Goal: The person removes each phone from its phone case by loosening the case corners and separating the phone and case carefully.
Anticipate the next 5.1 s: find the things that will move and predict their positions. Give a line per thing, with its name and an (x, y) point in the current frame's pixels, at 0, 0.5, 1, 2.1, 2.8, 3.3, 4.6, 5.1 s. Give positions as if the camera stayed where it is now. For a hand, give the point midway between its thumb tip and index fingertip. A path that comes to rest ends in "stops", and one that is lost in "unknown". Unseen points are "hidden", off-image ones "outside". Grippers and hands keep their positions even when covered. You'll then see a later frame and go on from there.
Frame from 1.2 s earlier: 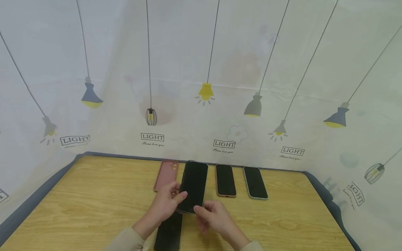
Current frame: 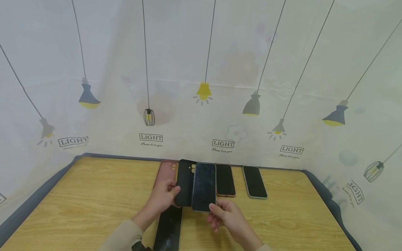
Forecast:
black smartphone: (204, 187) (210, 192) (213, 198) (209, 224) (207, 226) stops
black phone case: (185, 183) (186, 175) (187, 169) (188, 168) (188, 170) (189, 176) (193, 181) (193, 181)
left hand: (182, 184) (180, 177) (181, 172) (180, 172) (182, 172) (184, 176) (186, 180) (188, 181)
right hand: (209, 205) (214, 208) (218, 215) (216, 239) (217, 243) (219, 243) (233, 221) (234, 192)

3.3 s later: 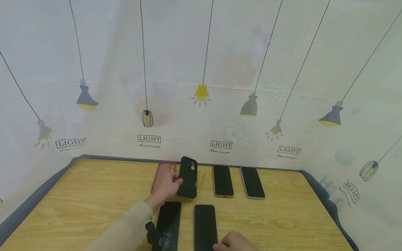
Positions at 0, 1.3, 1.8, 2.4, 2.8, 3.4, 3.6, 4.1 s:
left hand: (183, 177) (184, 181) (187, 182) (190, 187) (193, 189) (196, 192) stops
right hand: (218, 244) (231, 222) (232, 192) (227, 187) (223, 189) (224, 186) (227, 184) (230, 184)

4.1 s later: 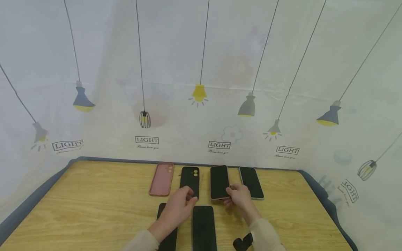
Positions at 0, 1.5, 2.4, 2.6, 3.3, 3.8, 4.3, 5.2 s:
black smartphone: (220, 182) (207, 193) (205, 205) (205, 207) (202, 209) (200, 206) (201, 197) (203, 192)
pink phone case: (220, 183) (207, 193) (205, 205) (205, 208) (202, 210) (200, 207) (201, 197) (203, 192)
left hand: (197, 193) (202, 201) (198, 209) (197, 210) (193, 209) (189, 210) (191, 201) (195, 197)
right hand: (228, 184) (215, 188) (219, 190) (217, 191) (216, 195) (215, 190) (208, 200) (201, 206)

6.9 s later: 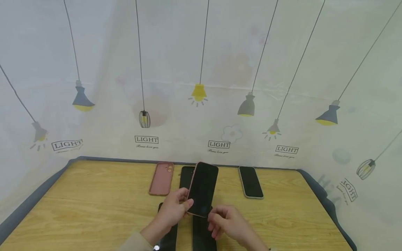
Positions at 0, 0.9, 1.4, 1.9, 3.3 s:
black smartphone: (203, 189) (206, 193) (207, 190) (210, 190) (232, 196)
pink phone case: (202, 190) (205, 193) (205, 191) (198, 190) (205, 180)
left hand: (195, 195) (198, 199) (200, 198) (200, 198) (200, 187)
right hand: (208, 213) (205, 212) (211, 208) (215, 205) (238, 212)

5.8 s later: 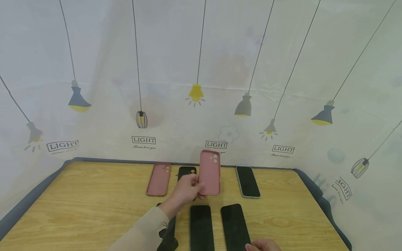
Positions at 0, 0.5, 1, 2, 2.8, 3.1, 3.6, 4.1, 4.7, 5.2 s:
pink phone case: (210, 173) (210, 173) (212, 176) (216, 182) (217, 183) (213, 180) stops
left hand: (205, 181) (204, 181) (207, 183) (211, 185) (212, 188) (212, 189) (210, 188) (211, 185) (212, 191) (213, 193)

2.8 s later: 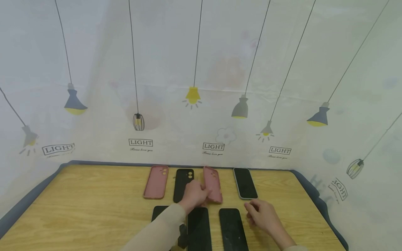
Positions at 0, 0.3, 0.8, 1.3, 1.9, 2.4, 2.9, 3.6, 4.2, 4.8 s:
smartphone in white case: (246, 183) (246, 183) (246, 183) (246, 183) (246, 183) (244, 183) (243, 182) (235, 185) (221, 189) (213, 193)
left hand: (209, 190) (209, 191) (208, 190) (208, 187) (209, 193) (210, 195) (209, 194) (209, 195) (210, 196) (209, 201)
right hand: (243, 202) (246, 200) (251, 192) (252, 189) (248, 190) (246, 191) (249, 186) (242, 187) (228, 196) (219, 201)

